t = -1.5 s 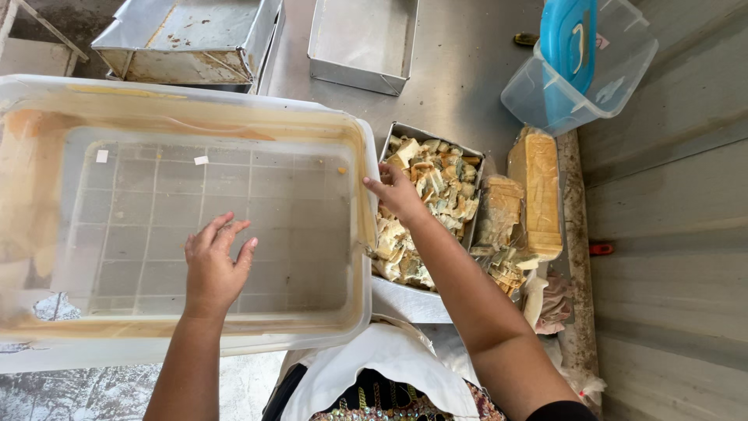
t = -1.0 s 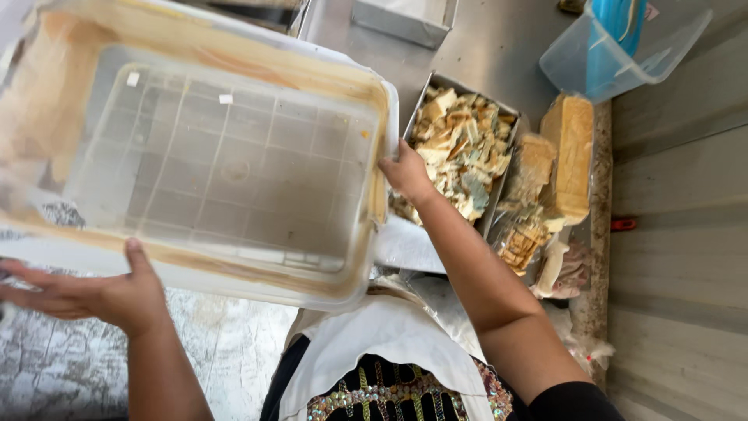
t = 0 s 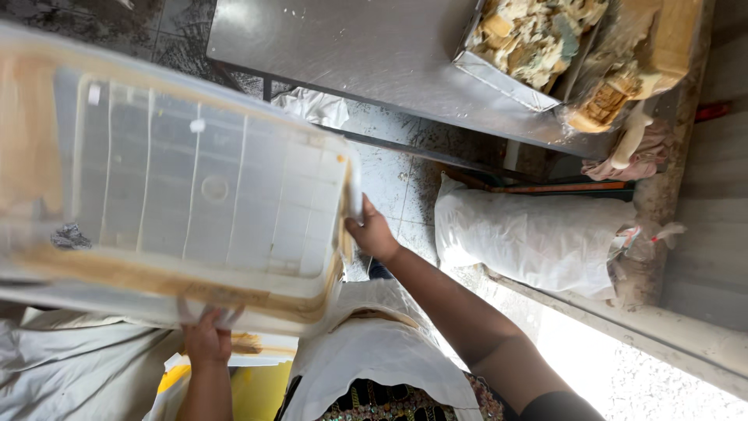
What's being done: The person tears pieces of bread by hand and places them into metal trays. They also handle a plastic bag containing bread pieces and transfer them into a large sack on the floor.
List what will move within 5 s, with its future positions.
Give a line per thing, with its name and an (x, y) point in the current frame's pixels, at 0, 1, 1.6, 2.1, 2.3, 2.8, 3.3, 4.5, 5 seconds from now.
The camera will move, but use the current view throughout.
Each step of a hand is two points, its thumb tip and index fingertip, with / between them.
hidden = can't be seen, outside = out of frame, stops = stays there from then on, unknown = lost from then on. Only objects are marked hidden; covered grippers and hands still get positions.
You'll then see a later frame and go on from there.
large translucent plastic tub: (187, 187) (383, 198) (375, 177) (375, 177) (375, 177) hidden hidden hidden hidden
metal baking tray with dark specks: outside outside outside outside outside outside outside (282, 6) (328, 17)
metal tray heaped with moldy bread chunks: (532, 35) (532, 35) (532, 35) (532, 35) (532, 35) (532, 35) (532, 35) outside outside
open clear plastic bag of sliced bread: (608, 70) (608, 70) (608, 70) (608, 70) (608, 70) (608, 70) (608, 70) (608, 70) (530, 68)
stack of bread slices: (598, 105) (598, 105) (598, 105) (598, 105) (598, 105) (598, 105) (598, 105) (598, 105) (513, 122)
left hand: (220, 313)/(179, 293) (337, 240)/(329, 235) (323, 308)/(320, 295) (346, 283)/(349, 271) (350, 256)/(355, 245) (318, 71)/(310, 38) outside (307, 106)/(321, 100) (371, 113)/(384, 106)
right hand: (348, 222)/(357, 190) (427, 264)/(430, 257) (404, 248)/(416, 237) (392, 291)/(386, 279) (380, 252)/(377, 240) (367, 126)/(356, 112) (430, 116)/(429, 104) (482, 17)/(468, 28) (501, 79)/(575, 37)

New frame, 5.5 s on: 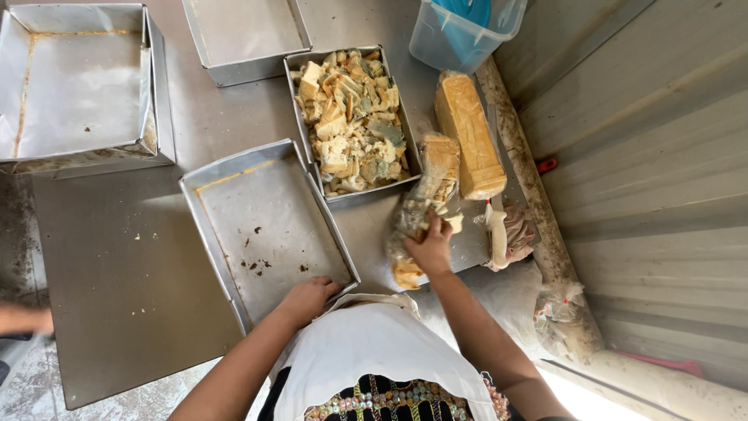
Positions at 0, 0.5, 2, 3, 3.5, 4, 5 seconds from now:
stack of bread slices: (409, 264) (389, 238) (352, 228) (293, 253) (294, 247) (301, 241) (291, 236)
left hand: (337, 301)/(343, 288) (361, 280)/(360, 249) (339, 253)/(343, 203) (281, 248)/(275, 234) (291, 269)/(277, 221) (303, 264)/(291, 241) (299, 279)/(294, 247)
right hand: (407, 243)/(433, 208) (411, 249)/(445, 206) (360, 226)/(353, 184) (302, 265)/(299, 232) (307, 265)/(301, 220) (304, 279)/(297, 238) (309, 277)/(285, 233)

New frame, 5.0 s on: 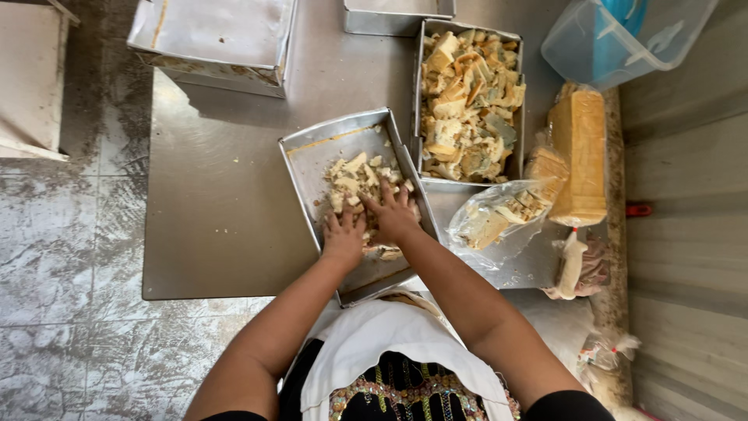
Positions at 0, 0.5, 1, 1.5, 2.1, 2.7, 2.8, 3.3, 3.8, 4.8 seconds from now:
stack of bread slices: (365, 199) (372, 209) (371, 207) (370, 209) (369, 214) (363, 223) (363, 221) (362, 212) (365, 220) (365, 214)
left hand: (360, 243)/(364, 210) (352, 211)/(359, 192) (354, 200)/(355, 184) (373, 201)/(348, 170) (343, 203)/(348, 195) (346, 193)/(345, 177) (351, 185)/(348, 180) (359, 246)/(373, 221) (357, 187)/(349, 185) (349, 216)/(359, 197)
right hand: (373, 245)/(362, 195) (384, 213)/(387, 193) (379, 199)/(395, 198) (383, 235)/(371, 216) (355, 188)/(387, 171) (378, 207)/(377, 187) (378, 203)/(382, 189) (381, 259)/(373, 229) (383, 192)/(395, 195) (390, 222)/(390, 208)

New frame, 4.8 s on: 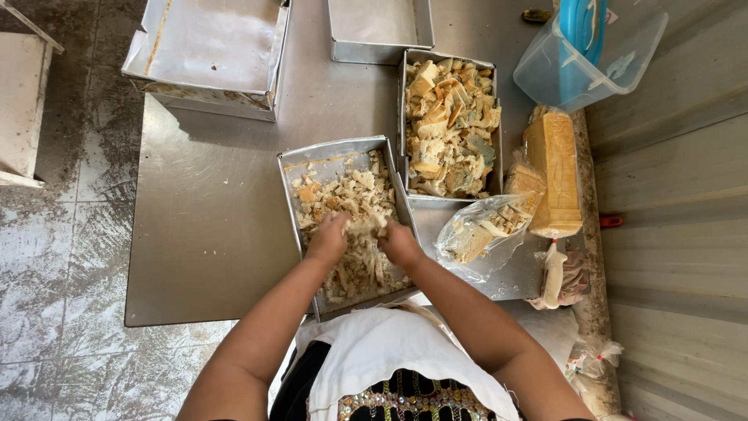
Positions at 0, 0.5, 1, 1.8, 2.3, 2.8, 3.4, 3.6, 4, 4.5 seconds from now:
stack of bread slices: (356, 232) (356, 226) (354, 231) (348, 225) (358, 229) (353, 220) (353, 221) (352, 223) (344, 218) (350, 213)
left hand: (342, 234)/(351, 215) (348, 196)/(337, 183) (331, 219)/(336, 205) (340, 282)/(350, 258) (358, 227)/(351, 231) (341, 238)/(360, 218) (353, 232)/(341, 212) (333, 221)/(346, 204) (354, 225)/(359, 203) (351, 237)/(357, 220)
right hand: (380, 238)/(380, 225) (368, 203)/(373, 178) (368, 213)/(367, 201) (365, 274)/(352, 245) (379, 217)/(388, 225) (372, 249)/(364, 225) (360, 239)/(368, 222) (363, 242)/(362, 217) (359, 258)/(357, 236) (411, 178)/(411, 156)

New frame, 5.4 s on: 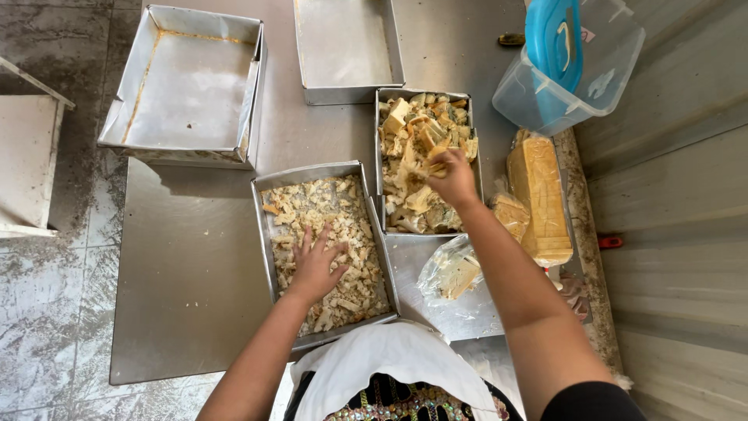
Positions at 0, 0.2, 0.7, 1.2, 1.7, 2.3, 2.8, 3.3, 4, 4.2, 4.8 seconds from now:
small handful of crusty bread pieces: (436, 164) (441, 175) (355, 232) (345, 231) (345, 230) (327, 242) hidden hidden hidden hidden hidden
gray-green moldy bread chunk: hidden hidden (488, 251) (488, 251) (488, 251) (488, 251) (488, 251) (487, 257) (342, 233) (338, 236) (330, 248)
left hand: (348, 268)/(346, 248) (363, 233)/(361, 213) (337, 226)/(346, 226) (321, 216)/(324, 239) (321, 227)/(323, 222) (328, 243)/(331, 228) (347, 260)/(334, 225) (343, 261)/(332, 223) (334, 232)/(335, 211) (334, 233)/(334, 219) (324, 230)/(308, 220)
right hand: (427, 178)/(431, 164) (430, 189)/(434, 175) (349, 239)/(353, 227) (341, 246)/(359, 216) (359, 240)/(368, 228) (355, 265)/(351, 252) (421, 259)/(426, 244) (470, 275)/(489, 248) (341, 250)/(348, 215) (337, 243)/(343, 219) (331, 288)/(334, 231)

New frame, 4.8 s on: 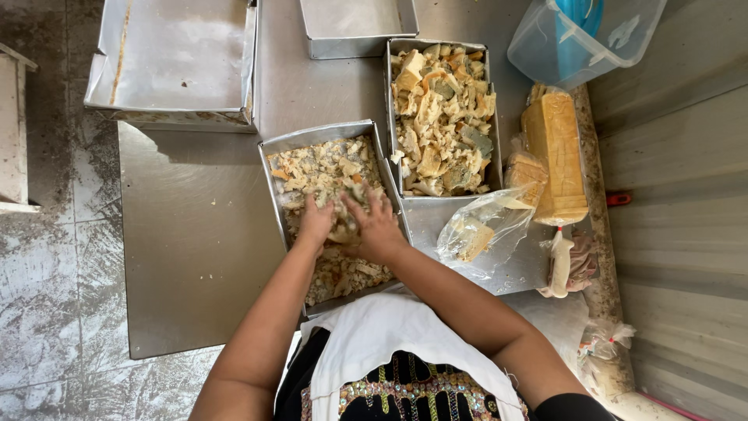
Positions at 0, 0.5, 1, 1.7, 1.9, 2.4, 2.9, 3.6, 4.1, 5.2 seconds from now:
pale bread chunk: (475, 241) (475, 241) (475, 241) (475, 241) (475, 241) (466, 246) (483, 231) (358, 194) (342, 193) hidden
left hand: (330, 199)/(311, 189) (321, 203)/(309, 202) (319, 205)/(310, 181) (333, 221)/(343, 204) (322, 215)/(318, 195) (346, 219)/(339, 182) (345, 218)/(336, 188) (351, 209)/(350, 183) (337, 198)/(339, 191) (339, 192)/(329, 157)
right hand: (344, 259)/(343, 200) (349, 223)/(350, 201) (363, 223)/(365, 197) (351, 243)/(362, 218) (365, 250)/(365, 219) (453, 257)/(467, 229) (473, 245)/(481, 218) (355, 209)/(361, 185) (355, 216)/(354, 181) (346, 229)/(349, 182)

